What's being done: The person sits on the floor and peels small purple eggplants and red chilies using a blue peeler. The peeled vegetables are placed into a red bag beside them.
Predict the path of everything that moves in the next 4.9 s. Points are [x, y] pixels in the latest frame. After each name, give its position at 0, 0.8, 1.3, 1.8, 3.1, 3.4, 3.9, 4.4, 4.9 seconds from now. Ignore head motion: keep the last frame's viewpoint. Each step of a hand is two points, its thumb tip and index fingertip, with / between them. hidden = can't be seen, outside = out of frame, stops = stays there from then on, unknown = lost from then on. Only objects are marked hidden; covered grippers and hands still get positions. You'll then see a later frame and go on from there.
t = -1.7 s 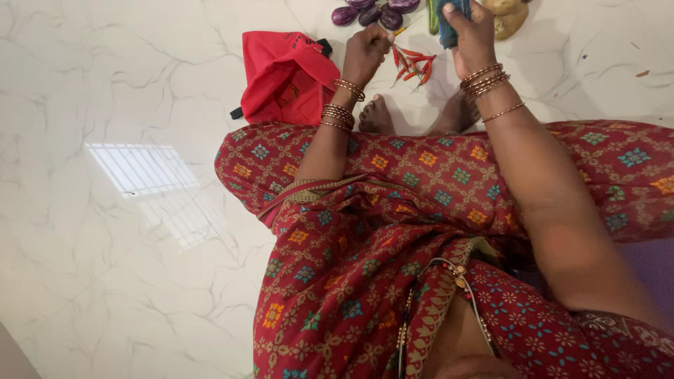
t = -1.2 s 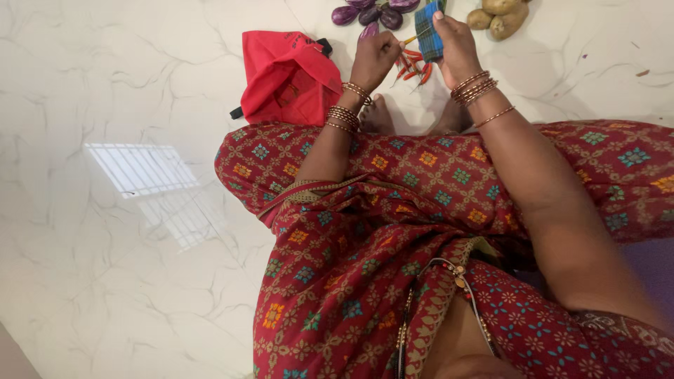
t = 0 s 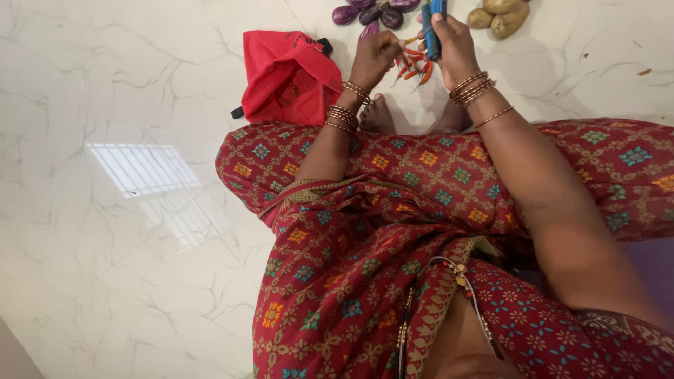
blue checked folded cloth: [433, 29] [428, 32] [430, 31] [429, 32] [426, 36] [426, 38] [427, 37] [426, 43] [408, 85]
yellowish chili: [410, 41] [407, 42] [407, 47] [398, 49] [401, 51] [399, 50] [398, 33] [407, 53] [408, 53]
left hand: [403, 42]/[398, 52] [400, 44]/[392, 52] [398, 51]/[391, 59] [395, 50]/[385, 57] [398, 55]/[385, 61] [394, 52]/[381, 59] [389, 39]/[383, 45] [401, 56]/[390, 60] [404, 55]/[395, 58]

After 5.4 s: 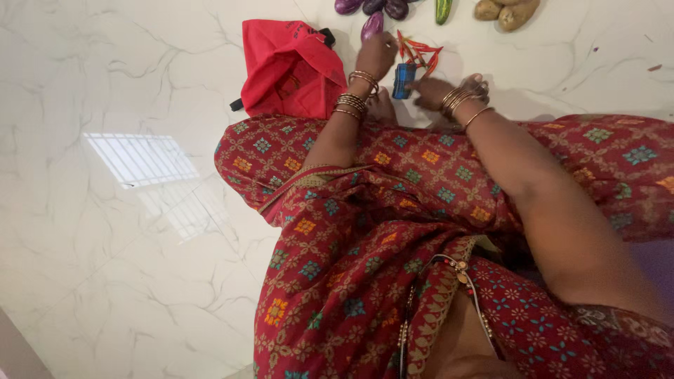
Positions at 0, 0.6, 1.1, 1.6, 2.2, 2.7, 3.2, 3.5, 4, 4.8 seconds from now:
blue checked folded cloth: [403, 80] [393, 93] [386, 98] [399, 117] [410, 116] [411, 113] [421, 108] [419, 71] [434, 42] [435, 40]
yellowish chili: [401, 44] [400, 63] stops
red chili: hidden hidden hidden hidden hidden hidden hidden [319, 26] [401, 20] [413, 25]
left hand: [396, 43]/[393, 42] [281, 40]/[271, 34] unknown
right hand: [415, 102]/[406, 87] [405, 105]/[408, 104] [399, 91]/[404, 91] [406, 111]/[413, 105] [417, 117]/[419, 116] [414, 104]/[416, 106] [412, 103]/[413, 103] [416, 68]/[409, 49] [413, 29]/[407, 20] [407, 31]/[408, 28]

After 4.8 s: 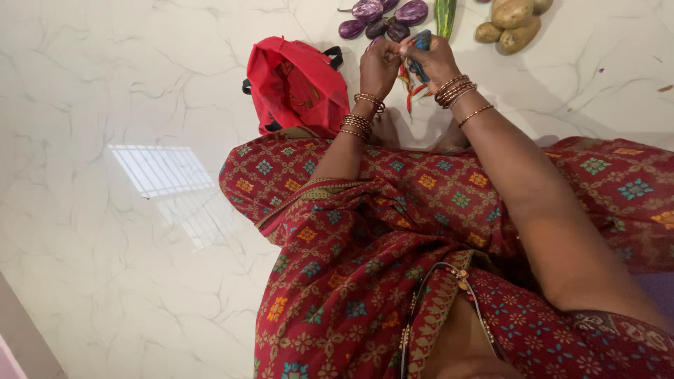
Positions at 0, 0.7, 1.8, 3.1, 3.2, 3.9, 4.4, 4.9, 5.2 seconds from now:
blue checked folded cloth: [420, 53] [443, 33] [411, 42] [403, 46] [403, 47] [409, 42] [412, 45] [420, 43] [420, 40]
red chili: [409, 44] [401, 40] [398, 47] hidden hidden [399, 57] [401, 68] [393, 70] [393, 70]
left hand: [402, 56]/[397, 51] [399, 46]/[399, 48] [396, 48]/[400, 58] [394, 58]/[394, 48] [394, 59]/[395, 47] [397, 63]/[405, 46] [401, 69]/[406, 61] [327, 36]/[331, 31] [302, 85]/[305, 86]
right hand: [402, 48]/[403, 46] [444, 24]/[442, 11] [405, 42]/[405, 35] [403, 51]/[397, 44] [403, 51]/[398, 43] [405, 44]/[403, 37] [412, 46]/[408, 36] [418, 44]/[419, 34] [417, 42]/[418, 31]

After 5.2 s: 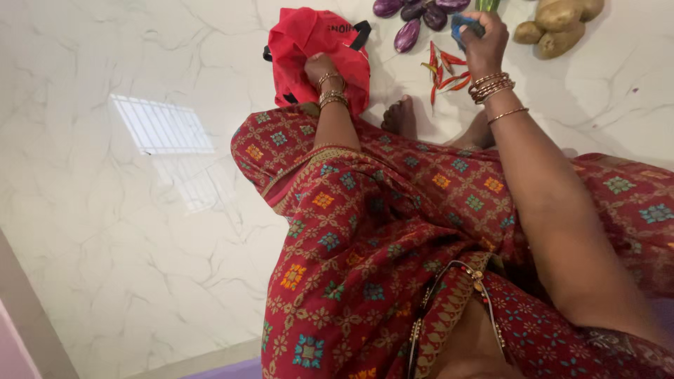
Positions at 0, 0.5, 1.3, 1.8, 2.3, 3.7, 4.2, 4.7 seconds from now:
blue checked folded cloth: [464, 28] [463, 28] [458, 28] [465, 31] [473, 29] [634, 45] hidden hidden
red fabric bag: [318, 60] [317, 57] [319, 63] [325, 58] [344, 59] stops
green chili: hidden hidden hidden hidden [465, 32] [582, 52] [492, 62] [446, 68]
left hand: [327, 57]/[329, 59] [329, 73]/[327, 74] [339, 74]/[333, 74] [307, 33]/[301, 26] [442, 24]/[442, 18] [577, 55]/[570, 68] unknown
right hand: [461, 30]/[464, 18] [463, 28]/[465, 17] [456, 29]/[459, 18] [463, 28]/[464, 16] [496, 13]/[479, 15] [612, 63]/[618, 42] [659, 55]/[653, 54] unknown

